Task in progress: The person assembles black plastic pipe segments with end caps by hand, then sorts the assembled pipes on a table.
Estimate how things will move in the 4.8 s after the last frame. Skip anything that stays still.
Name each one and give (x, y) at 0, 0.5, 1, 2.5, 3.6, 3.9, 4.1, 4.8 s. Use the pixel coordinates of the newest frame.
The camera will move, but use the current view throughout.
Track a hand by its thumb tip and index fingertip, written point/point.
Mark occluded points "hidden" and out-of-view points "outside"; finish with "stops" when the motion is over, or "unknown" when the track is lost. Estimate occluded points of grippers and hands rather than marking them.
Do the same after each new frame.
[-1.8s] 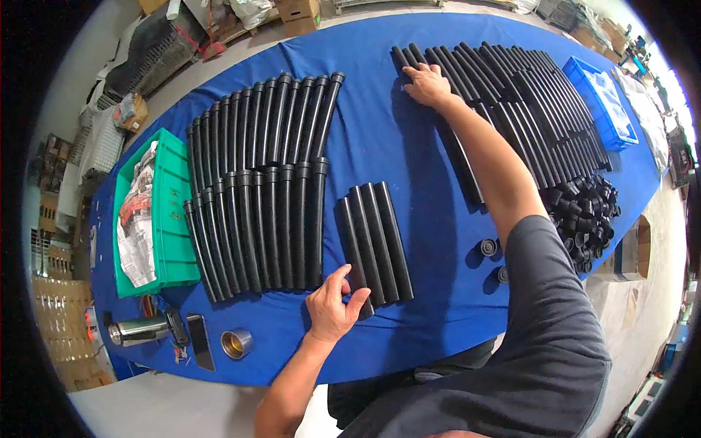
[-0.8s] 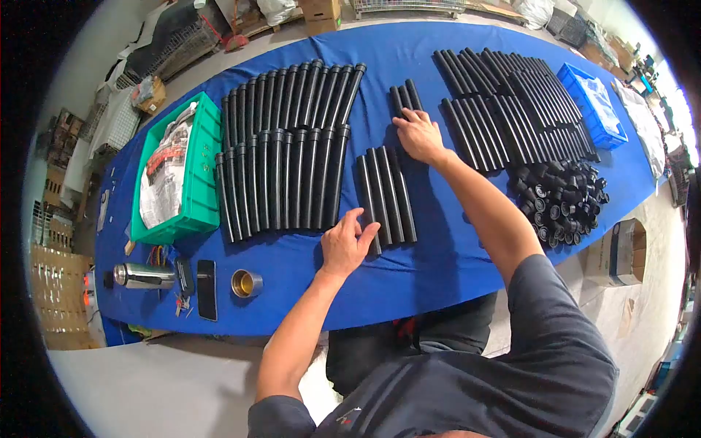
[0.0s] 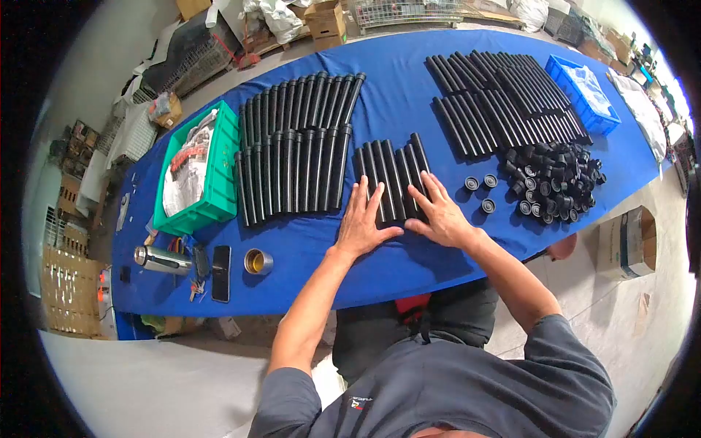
black plastic pipe: (365, 185) (370, 167) (376, 149) stops
bunch of three black pipes: (414, 178) (418, 163) (421, 145) (425, 142) stops
group of three black pipes: (384, 181) (389, 165) (395, 145) stops
left hand: (401, 233)/(381, 185) (407, 206)/(396, 169) (413, 182)/(390, 144) stops
right hand: (410, 222)/(412, 188) (415, 222)/(412, 178) (424, 192)/(420, 147) (423, 192)/(425, 179) (415, 325)/(416, 319) (415, 325)/(417, 316) (416, 333)/(418, 327) (201, 381)/(206, 360)

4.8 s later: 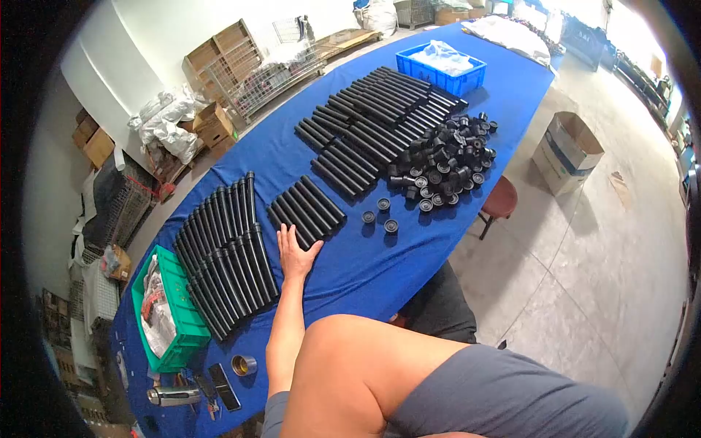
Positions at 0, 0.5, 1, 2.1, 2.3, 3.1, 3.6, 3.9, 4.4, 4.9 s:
black plastic pipe: (283, 227) (283, 227) (283, 227) (283, 227) (283, 227) (282, 231) (297, 269) (319, 306) (331, 304) (335, 294)
left hand: (320, 243)/(291, 225) (321, 242)/(292, 225) (321, 242)/(290, 225) (322, 243)/(291, 227) (316, 237)/(289, 225) (293, 240)/(276, 231) (315, 281)/(303, 268) (335, 303)/(317, 298) (289, 326)/(264, 315) (249, 364)/(222, 357)
right hand: outside outside (398, 307)/(403, 296) (390, 340)/(388, 328) (388, 344)/(392, 337) (384, 241)/(395, 211) (387, 243)/(388, 224) (357, 291)/(342, 278) (356, 306)/(342, 291) (356, 296)/(346, 280)

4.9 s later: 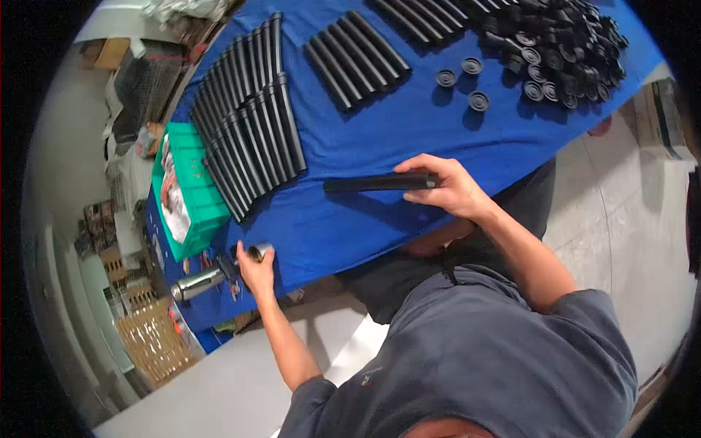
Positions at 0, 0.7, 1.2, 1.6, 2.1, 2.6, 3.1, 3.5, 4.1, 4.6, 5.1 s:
black plastic pipe: (379, 183) (381, 177) (381, 175) (378, 211) (373, 212) (367, 205) (371, 206) (362, 177) (347, 172) (352, 169) (354, 169)
black end cap: (479, 102) (479, 102) (479, 102) (479, 102) (479, 102) (479, 102) (479, 102) (479, 102) (479, 105) (417, 150) (421, 152)
left hand: (268, 250)/(239, 242) (261, 237)/(247, 232) (370, 183)/(363, 168) (366, 230)/(356, 211) (373, 229)/(370, 200) (352, 205)/(363, 193) (364, 216)/(371, 196) (370, 182)/(379, 165) (376, 169)/(370, 153) stops
right hand: (407, 197)/(397, 170) (407, 191)/(397, 160) (405, 193)/(401, 167) (409, 219)/(388, 186) (412, 221)/(399, 194) (410, 213)/(391, 178) (414, 214)/(393, 180) (413, 191)/(407, 166) (468, 117)/(475, 89) (411, 167)/(405, 139) (413, 169)/(408, 144)

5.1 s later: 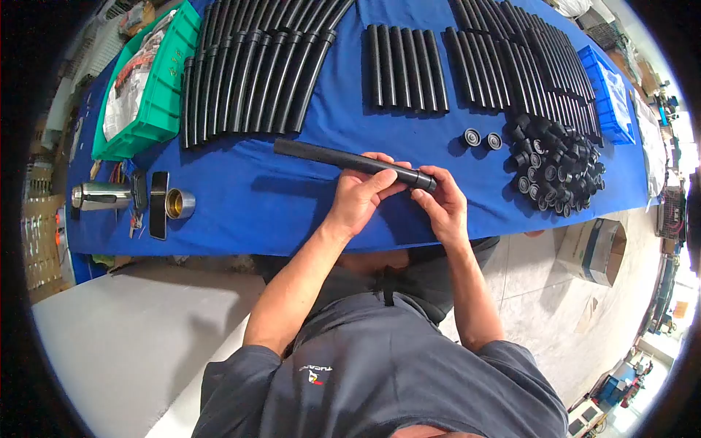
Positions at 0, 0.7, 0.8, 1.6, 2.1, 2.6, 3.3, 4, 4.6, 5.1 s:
left hand: (389, 171)/(390, 159) (390, 171)/(396, 157) (372, 162)/(381, 141) (351, 159)/(357, 149) (354, 161)/(352, 147) (353, 162)/(352, 147) (356, 164)/(359, 149) (358, 167)/(357, 151) (359, 167)/(360, 152) (354, 164)/(358, 151)
right hand: (414, 193)/(420, 170) (415, 192)/(422, 173) (418, 190)/(424, 171) (408, 193)/(417, 175) (405, 190)/(412, 172) (404, 189)/(411, 173) (402, 193)/(410, 175) (398, 196)/(408, 174) (404, 192)/(414, 175) (403, 192)/(410, 177)

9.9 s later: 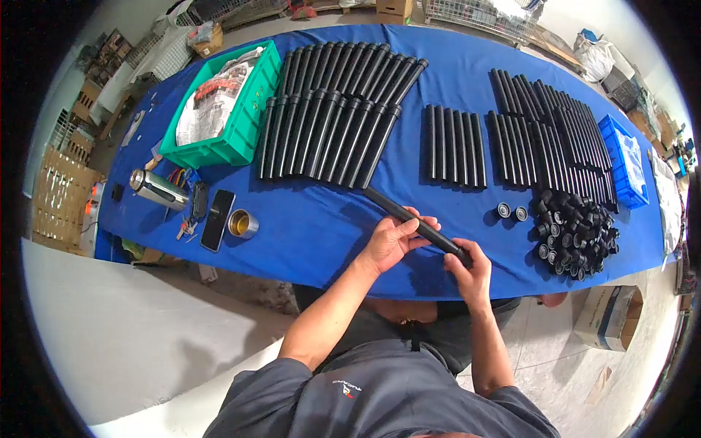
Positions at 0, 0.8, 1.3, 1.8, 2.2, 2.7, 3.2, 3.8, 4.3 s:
black plastic pipe: (416, 224) (418, 225) (420, 226) (421, 227) (423, 228) (423, 228) (421, 226) (422, 226) (430, 214)
black end cap: (464, 258) (467, 256) (464, 260) (466, 260) (467, 260) (470, 260) (468, 256) (471, 253) (478, 246)
left hand: (414, 221)/(417, 213) (411, 219)/(417, 212) (412, 218)/(419, 214) (412, 216)/(420, 213) (412, 217)/(420, 215) (413, 217)/(421, 214) (409, 216)/(418, 212) (408, 214)/(417, 211) (434, 246)/(434, 240)
right hand: (446, 257)/(454, 242) (446, 259)/(451, 243) (447, 261)/(457, 245) (451, 259)/(461, 242) (451, 258)/(461, 241) (450, 260)/(460, 245) (452, 269)/(465, 243) (453, 256)/(459, 240) (462, 244)/(465, 233)

